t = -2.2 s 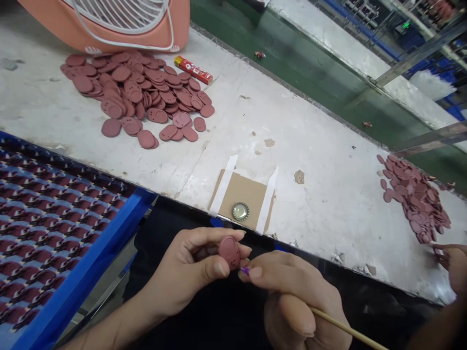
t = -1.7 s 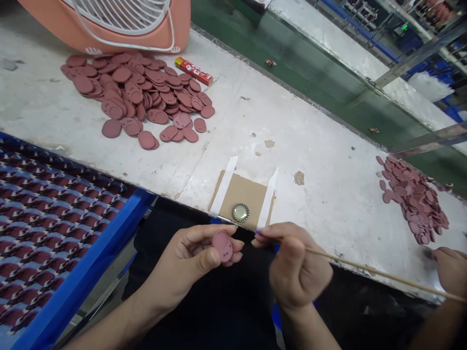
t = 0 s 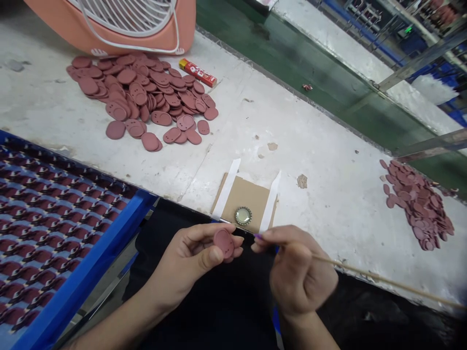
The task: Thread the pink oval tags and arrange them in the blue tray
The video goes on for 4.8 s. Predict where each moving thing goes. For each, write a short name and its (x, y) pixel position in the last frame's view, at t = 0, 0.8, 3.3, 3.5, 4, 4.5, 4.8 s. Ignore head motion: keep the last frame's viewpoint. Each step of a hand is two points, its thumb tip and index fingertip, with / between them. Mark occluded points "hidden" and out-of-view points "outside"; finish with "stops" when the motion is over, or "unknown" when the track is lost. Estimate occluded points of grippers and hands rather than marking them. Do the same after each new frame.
wooden stick with purple needle tip: (354, 269) (357, 266) (422, 268) (382, 313) (346, 323) (337, 319) (336, 319)
pink oval tag: (224, 243) (224, 244) (246, 236) (252, 263) (245, 272) (245, 267) (244, 267)
small maroon and white figurine: (307, 87) (307, 87) (321, 219) (306, 272) (266, 269) (260, 268) (259, 268)
left hand: (227, 246)/(232, 228) (227, 247)/(233, 229) (246, 237)/(241, 223) (261, 261)/(260, 245) (247, 269)/(256, 265) (248, 264)/(253, 266) (249, 260)/(255, 266)
right hand: (295, 244)/(263, 240) (297, 242)/(264, 240) (331, 222)/(320, 208) (302, 281)/(309, 269) (266, 277)/(266, 267) (260, 274)/(261, 268) (261, 274)/(261, 270)

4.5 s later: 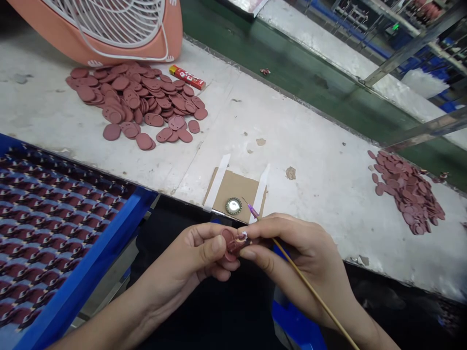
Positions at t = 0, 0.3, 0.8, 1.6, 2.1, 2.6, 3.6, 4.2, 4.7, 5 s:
wooden stick with purple needle tip: (302, 275) (301, 276) (300, 276) (284, 276) (274, 272) (275, 276) (277, 286) (284, 279) (284, 289) (280, 294)
pink oval tag: (229, 244) (229, 244) (228, 244) (221, 238) (219, 239) (220, 239) (220, 244) (218, 246) (218, 263) (221, 266)
small maroon and white figurine: (240, 241) (239, 242) (237, 240) (229, 242) (225, 246) (226, 248) (228, 255) (230, 258) (231, 276) (234, 281)
left hand: (230, 239)/(239, 245) (231, 236)/(240, 245) (231, 234)/(240, 243) (223, 232)/(233, 242) (221, 240)/(227, 236) (225, 237)/(229, 236) (226, 244)/(231, 242) (225, 257)/(226, 233) (234, 289)/(232, 248) (238, 286)/(236, 253)
right hand: (241, 248)/(239, 240) (242, 248)/(239, 241) (243, 246)/(240, 244) (237, 246)/(232, 243) (236, 251)/(229, 248) (237, 253)/(228, 249) (238, 254)/(230, 256) (250, 270)/(248, 240) (256, 269)/(246, 255) (253, 271)/(243, 261)

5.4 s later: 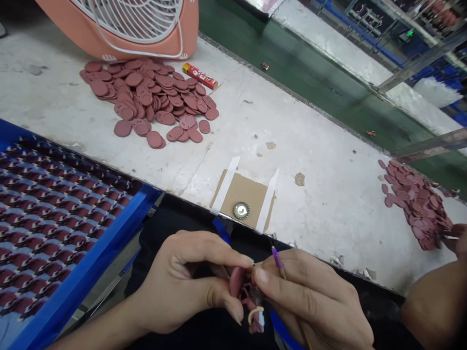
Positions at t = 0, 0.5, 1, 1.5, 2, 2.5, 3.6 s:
wooden stick with purple needle tip: (296, 313) (294, 315) (293, 314) (290, 313) (289, 312) (287, 311) (309, 301)
pink oval tag: (236, 282) (234, 284) (233, 284) (232, 282) (231, 280) (230, 277) (250, 245)
small maroon and white figurine: (252, 302) (251, 304) (250, 304) (249, 303) (247, 301) (245, 297) (257, 266)
left hand: (251, 312)/(258, 270) (252, 304)/(256, 267) (249, 305)/(254, 266) (251, 302)/(254, 267) (248, 297)/(250, 262) (251, 305)/(251, 261) (250, 249)/(261, 236)
right hand: (261, 280)/(252, 274) (261, 279)/(250, 275) (260, 276)/(249, 275) (260, 279)/(250, 274) (261, 280)/(248, 272) (260, 279)/(244, 271) (266, 264)/(262, 254)

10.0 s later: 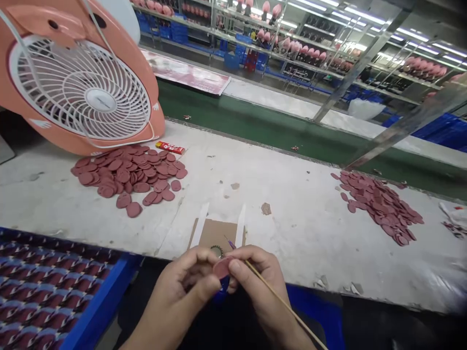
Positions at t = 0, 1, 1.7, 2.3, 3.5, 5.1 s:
wooden stick with purple needle tip: (279, 300) (271, 262) (267, 296) (262, 299) (267, 287) (284, 266)
pink oval tag: (223, 267) (180, 278) (197, 281) (194, 284) (197, 281) (197, 279)
left hand: (220, 277)/(222, 272) (178, 274)/(189, 262) (196, 287)/(203, 266) (195, 287)/(201, 267) (197, 286)/(203, 266) (196, 283)/(201, 266)
right hand: (229, 265)/(225, 264) (227, 255)/(219, 259) (233, 300)/(216, 296) (227, 298)/(211, 296) (223, 286)/(209, 289) (243, 261)/(226, 268)

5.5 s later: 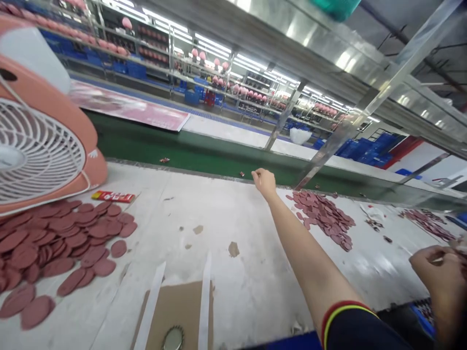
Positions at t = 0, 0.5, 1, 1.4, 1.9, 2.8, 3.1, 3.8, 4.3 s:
small maroon and white figurine: (242, 174) (244, 168) (229, 318) outside outside outside outside outside outside
right hand: (252, 169)/(255, 170) (242, 166)/(246, 166) (226, 315)/(223, 311) outside outside outside outside outside outside

